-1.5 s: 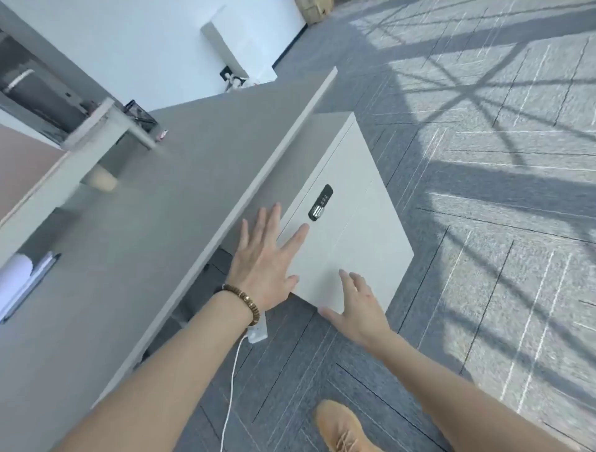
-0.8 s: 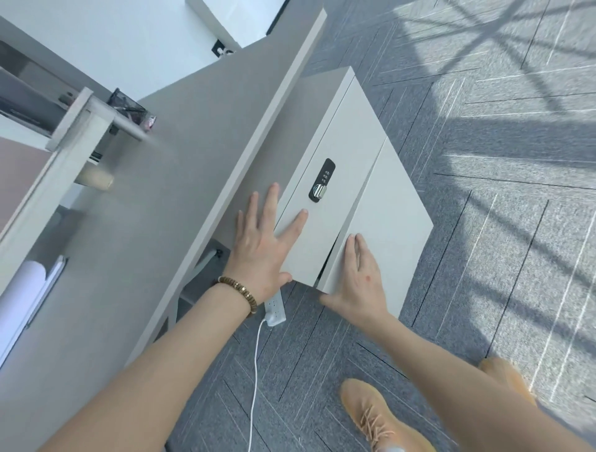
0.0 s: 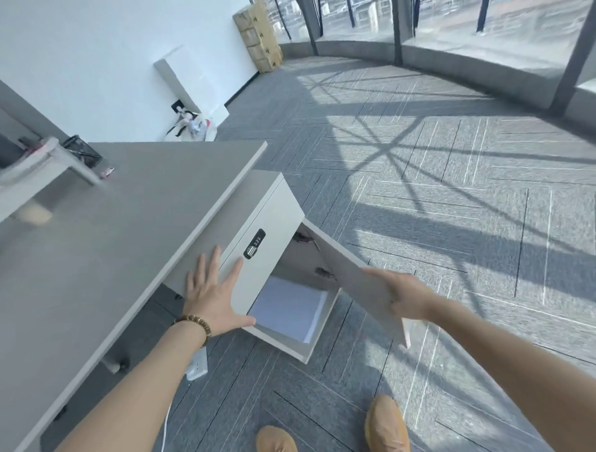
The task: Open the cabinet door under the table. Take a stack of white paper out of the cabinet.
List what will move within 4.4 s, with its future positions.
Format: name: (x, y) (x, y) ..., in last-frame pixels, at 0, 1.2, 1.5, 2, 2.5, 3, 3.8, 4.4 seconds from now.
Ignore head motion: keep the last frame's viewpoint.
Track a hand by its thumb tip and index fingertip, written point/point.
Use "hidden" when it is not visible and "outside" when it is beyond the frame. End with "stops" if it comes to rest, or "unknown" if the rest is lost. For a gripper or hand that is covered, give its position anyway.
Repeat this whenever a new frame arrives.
grey cabinet door: (359, 281) (379, 263) (388, 247) stops
stack of white paper: (289, 308) (289, 308) (289, 308) (289, 308) (289, 308) (287, 297) (308, 312) (311, 314)
left hand: (256, 321)/(238, 254) (254, 305)/(244, 273) (289, 304)/(278, 287) (303, 318)/(288, 312) (307, 328)/(287, 328) (309, 325)/(287, 332) (328, 345)/(305, 352) (320, 342)/(312, 347)
right hand: (389, 308)/(360, 269) (343, 254)/(351, 231) (319, 278)/(319, 265) (319, 296)/(319, 284) (322, 300)/(323, 292) (313, 298)/(315, 283) (336, 310)/(344, 304) (330, 317)/(338, 315)

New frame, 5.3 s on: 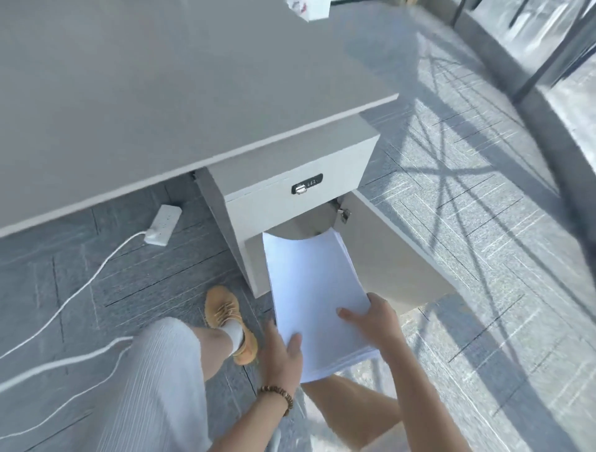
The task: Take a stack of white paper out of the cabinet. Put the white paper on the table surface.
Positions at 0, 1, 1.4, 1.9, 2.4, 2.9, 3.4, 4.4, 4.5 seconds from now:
stack of white paper: (315, 300) hidden hidden hidden hidden outside outside outside outside

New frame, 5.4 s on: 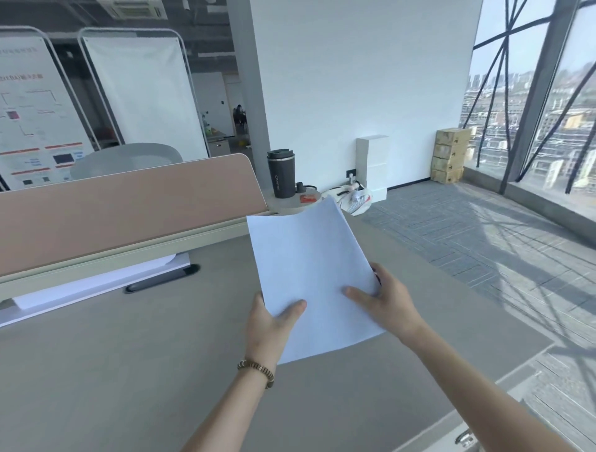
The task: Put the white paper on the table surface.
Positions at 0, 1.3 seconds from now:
stack of white paper: (312, 278) (355, 261)
left hand: (304, 305)/(285, 294) (342, 276)/(329, 280)
right hand: (345, 290)/(355, 270) (377, 261)/(380, 259)

